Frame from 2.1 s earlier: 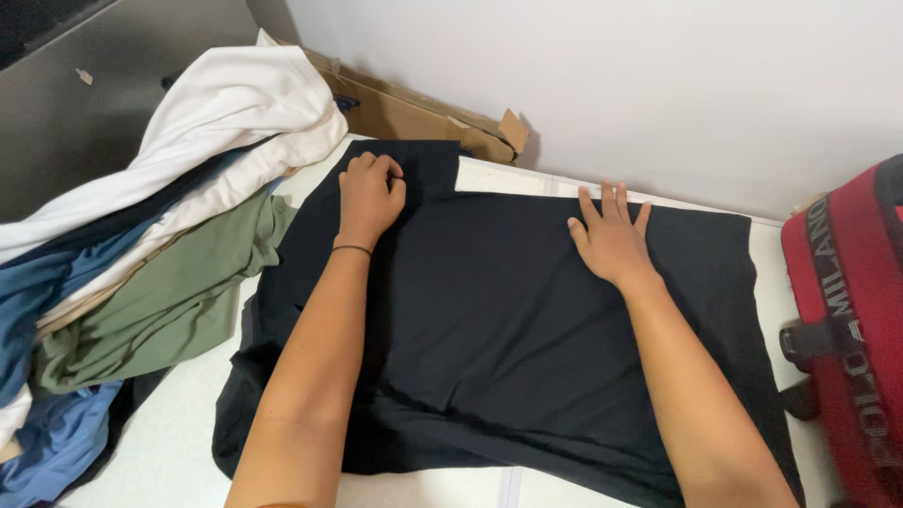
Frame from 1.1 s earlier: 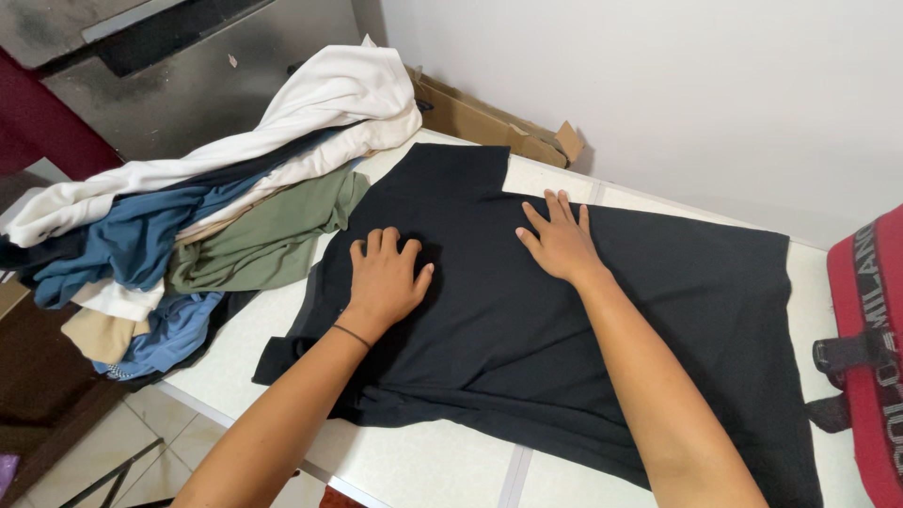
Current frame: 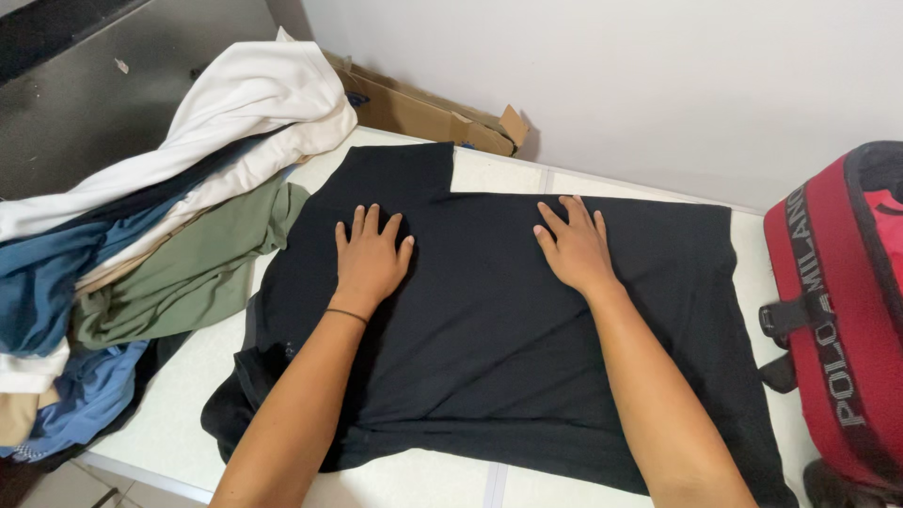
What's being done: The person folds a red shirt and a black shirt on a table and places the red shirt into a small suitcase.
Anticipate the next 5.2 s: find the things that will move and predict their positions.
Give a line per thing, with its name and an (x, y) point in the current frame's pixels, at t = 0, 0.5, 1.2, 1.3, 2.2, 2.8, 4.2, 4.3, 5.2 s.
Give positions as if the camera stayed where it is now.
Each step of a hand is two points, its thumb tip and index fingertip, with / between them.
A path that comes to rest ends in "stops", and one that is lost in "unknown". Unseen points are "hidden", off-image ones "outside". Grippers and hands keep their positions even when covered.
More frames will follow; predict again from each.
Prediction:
black T-shirt: (487, 322) (492, 325) (495, 319) (498, 315) (505, 300) (519, 266) (526, 228) (522, 228) (521, 257)
left hand: (409, 241)/(395, 214) (405, 231)/(389, 201) (422, 223)/(407, 195) (426, 219)/(412, 191) (436, 238)/(417, 201) (451, 191)/(435, 160) (457, 197)/(451, 176) (447, 211)/(440, 197) (374, 257)/(364, 246)
right hand: (538, 231)/(543, 205) (600, 240)/(603, 223) (606, 250)/(618, 225) (609, 248)/(622, 221) (615, 255)/(632, 226) (613, 213)/(637, 184) (555, 228)/(571, 196) (516, 250)/(524, 220) (445, 356)/(446, 337)

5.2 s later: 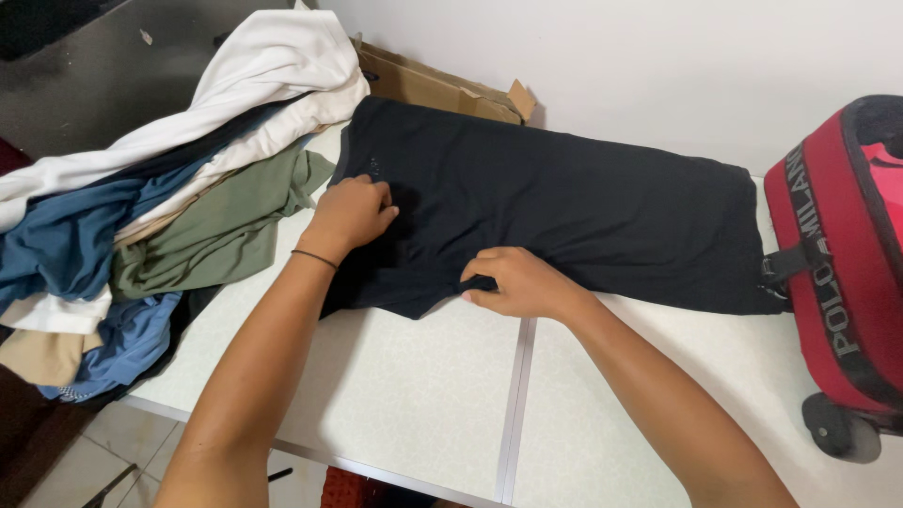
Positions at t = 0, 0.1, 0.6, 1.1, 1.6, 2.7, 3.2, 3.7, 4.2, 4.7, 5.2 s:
black T-shirt: (536, 209) (539, 210) (533, 211) (534, 193) (533, 191) (526, 209) (515, 212) (505, 217) stops
left hand: (395, 214)/(385, 206) (415, 208)/(402, 186) (422, 185)/(403, 158) (426, 146)/(416, 120) (460, 231)/(455, 190) (416, 216)/(414, 207) (328, 227)/(301, 210) (318, 208)/(309, 212) (306, 255)/(292, 210) (298, 275)/(284, 239) (389, 206)/(389, 189)
right hand: (467, 299)/(467, 284) (469, 290)/(467, 275) (600, 229)/(612, 191) (595, 196)/(615, 168) (645, 244)/(660, 234) (551, 233)/(552, 228) (445, 257)/(440, 232) (406, 266)/(389, 242) (398, 276)/(380, 243) (367, 299)/(366, 292) (370, 335)/(376, 306)

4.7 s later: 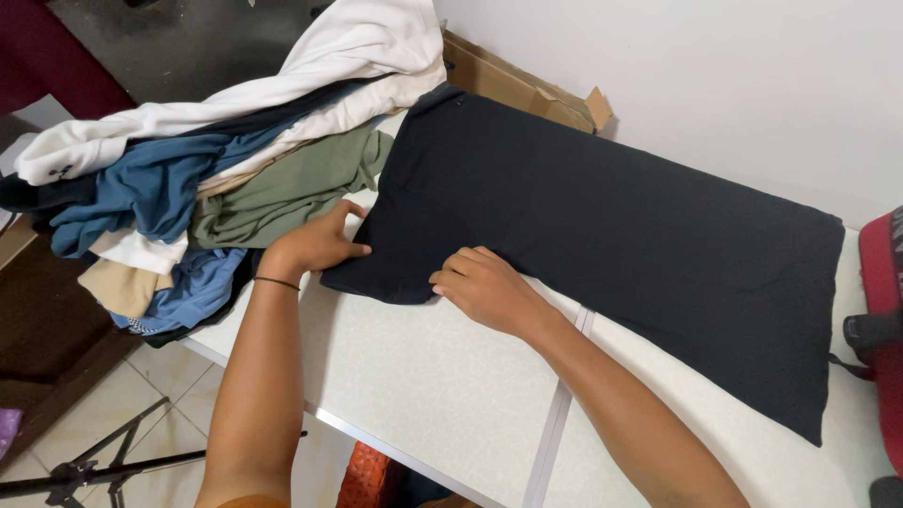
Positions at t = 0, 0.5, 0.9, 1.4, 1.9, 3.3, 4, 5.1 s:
black T-shirt: (593, 229) (595, 232) (596, 234) (608, 229) (613, 230) (626, 230) (622, 238) (622, 238)
left hand: (368, 255)/(358, 217) (466, 199)/(468, 182) (479, 208)/(482, 187) (476, 218)/(479, 184) (470, 222)/(474, 186) (598, 231)/(601, 194) (542, 208)/(547, 184) (613, 258)/(618, 221)
right hand: (435, 291)/(433, 284) (434, 328)/(442, 299) (443, 311)/(436, 308) (529, 247)/(532, 216) (697, 311)/(718, 274) (766, 305)/(789, 281) (627, 258)/(638, 230) (750, 314)/(765, 292)

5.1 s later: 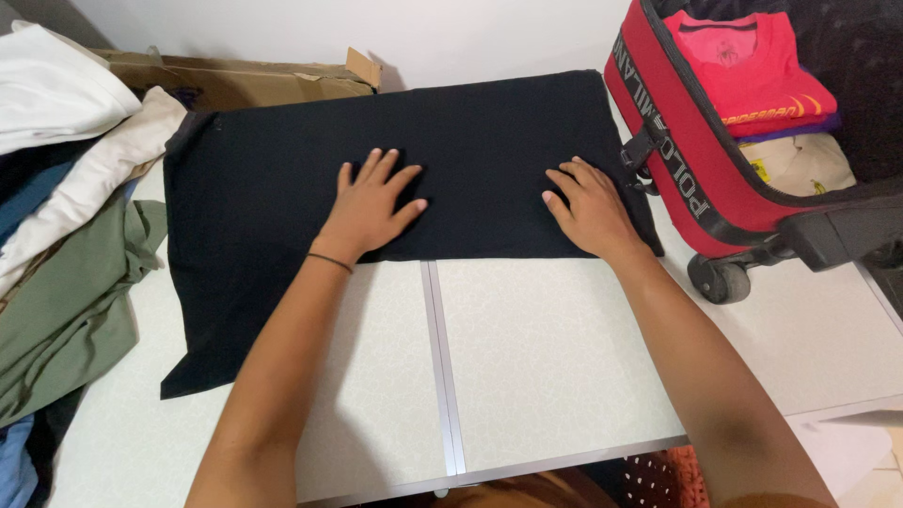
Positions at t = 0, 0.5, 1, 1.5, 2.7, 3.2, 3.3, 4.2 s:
black T-shirt: (409, 181) (409, 181) (409, 181) (409, 181) (409, 181) (409, 181) (409, 181) (376, 190)
left hand: (424, 203)/(416, 168) (461, 215)/(454, 176) (462, 216)/(454, 178) (462, 216)/(456, 178) (339, 196)/(330, 170) (262, 216)/(245, 187) (257, 218)/(243, 189) (188, 245)/(185, 231)
right hand: (549, 197)/(554, 173) (546, 208)/(550, 178) (547, 211)/(550, 181) (550, 209)/(552, 180) (481, 206)/(482, 172) (512, 206)/(515, 169) (508, 207)/(509, 172) (253, 378)/(237, 327)

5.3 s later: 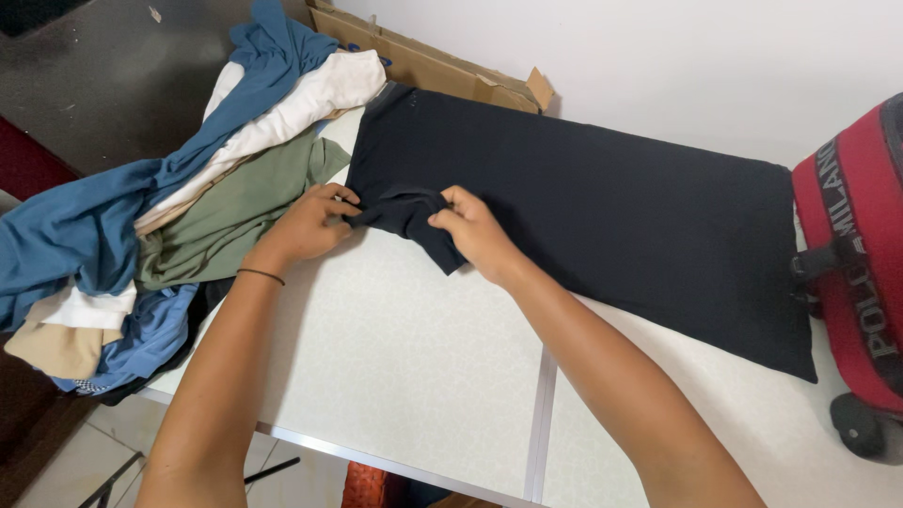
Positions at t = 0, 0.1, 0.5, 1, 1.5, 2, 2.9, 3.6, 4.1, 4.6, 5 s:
black T-shirt: (564, 209) (563, 209) (559, 205) (560, 204) (553, 203) (551, 201) stops
left hand: (347, 228)/(360, 216) (356, 219)/(358, 212) (362, 178)/(361, 178) (366, 186)/(362, 172) (364, 187)/(363, 167) (363, 189)/(362, 168) (357, 184)/(366, 178) (344, 180)/(353, 162) (352, 178)/(355, 162) stops
right hand: (430, 216)/(428, 214) (443, 201)/(437, 193) (443, 171)/(450, 158) (467, 148)/(471, 153) (462, 157)/(469, 144) (400, 184)/(402, 158) (401, 202)/(397, 189) (434, 166)/(438, 146) (453, 140)/(459, 131) (454, 148)/(457, 135) (454, 181)/(475, 191)

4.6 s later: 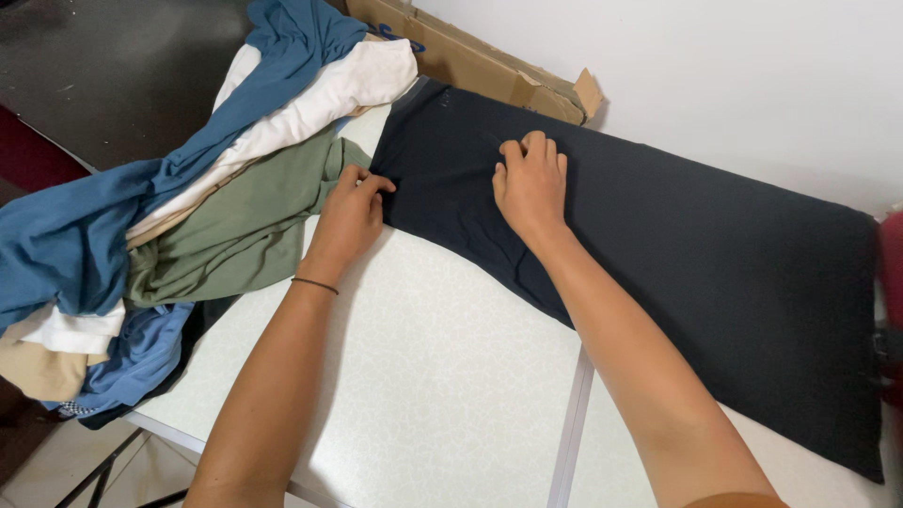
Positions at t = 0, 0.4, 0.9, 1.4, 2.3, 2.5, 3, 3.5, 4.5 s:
left hand: (378, 196)/(390, 189) (382, 192)/(389, 182) (378, 190)/(385, 179) (373, 192)/(381, 178) (414, 221)/(411, 188) (415, 224)/(410, 187) (418, 227)/(412, 188) (452, 203)/(453, 169) (553, 255)/(553, 210)
right hand: (500, 168)/(505, 153) (499, 207)/(521, 219) (500, 277)/(521, 293) (496, 272)/(512, 287) (462, 205)/(462, 187) (453, 217)/(457, 186) (511, 208)/(524, 171) (475, 239)/(481, 202) (643, 306)/(654, 263)

